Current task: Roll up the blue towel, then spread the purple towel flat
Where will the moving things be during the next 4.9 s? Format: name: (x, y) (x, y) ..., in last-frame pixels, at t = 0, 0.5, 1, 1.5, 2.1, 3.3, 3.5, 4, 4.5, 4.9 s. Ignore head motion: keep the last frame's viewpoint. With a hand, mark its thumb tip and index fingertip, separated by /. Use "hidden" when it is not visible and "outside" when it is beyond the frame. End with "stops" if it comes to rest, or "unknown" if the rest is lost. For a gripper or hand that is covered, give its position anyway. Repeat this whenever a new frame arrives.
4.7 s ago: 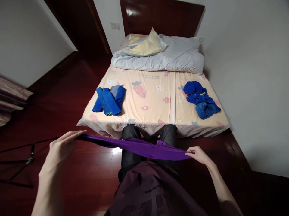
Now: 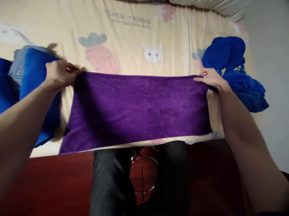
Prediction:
purple towel: (141, 110) (139, 109) (142, 109) (143, 109) (142, 112) (146, 114) stops
left hand: (81, 71)/(77, 71) (81, 66)/(75, 65) (94, 79)/(91, 69) (100, 84)/(94, 72) (97, 128)/(89, 115) (121, 169)/(109, 157) (118, 168)/(105, 156) (116, 167)/(104, 155) (117, 168)/(106, 155) (116, 157)/(108, 142)
right hand: (192, 79)/(196, 76) (199, 76)/(200, 74) (202, 76)/(200, 72) (190, 85)/(190, 78) (198, 111)/(200, 103) (148, 156)/(149, 147) (151, 149)/(152, 142) (150, 141)/(151, 143) (152, 140)/(150, 141) (172, 131)/(170, 135)

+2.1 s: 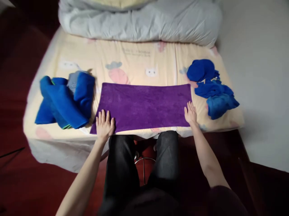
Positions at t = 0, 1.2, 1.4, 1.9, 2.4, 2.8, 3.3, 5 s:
left hand: (114, 119)/(109, 111) (129, 149)/(121, 140) (126, 149)/(118, 139) (125, 148)/(117, 139) (126, 149)/(118, 139) (125, 140)/(120, 129) (128, 133)/(130, 128) (139, 132)/(142, 128)
right hand: (186, 109)/(188, 103) (149, 137)/(149, 133) (151, 133)/(152, 130) (150, 128)/(151, 131) (151, 128)/(150, 130) (166, 122)/(164, 125) (176, 123)/(177, 126) (188, 130)/(188, 134)

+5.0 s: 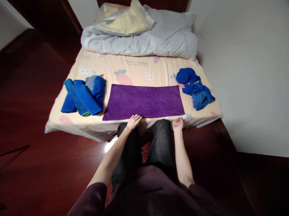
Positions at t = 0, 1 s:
right hand: (178, 116)/(178, 119) (146, 119)/(146, 119)

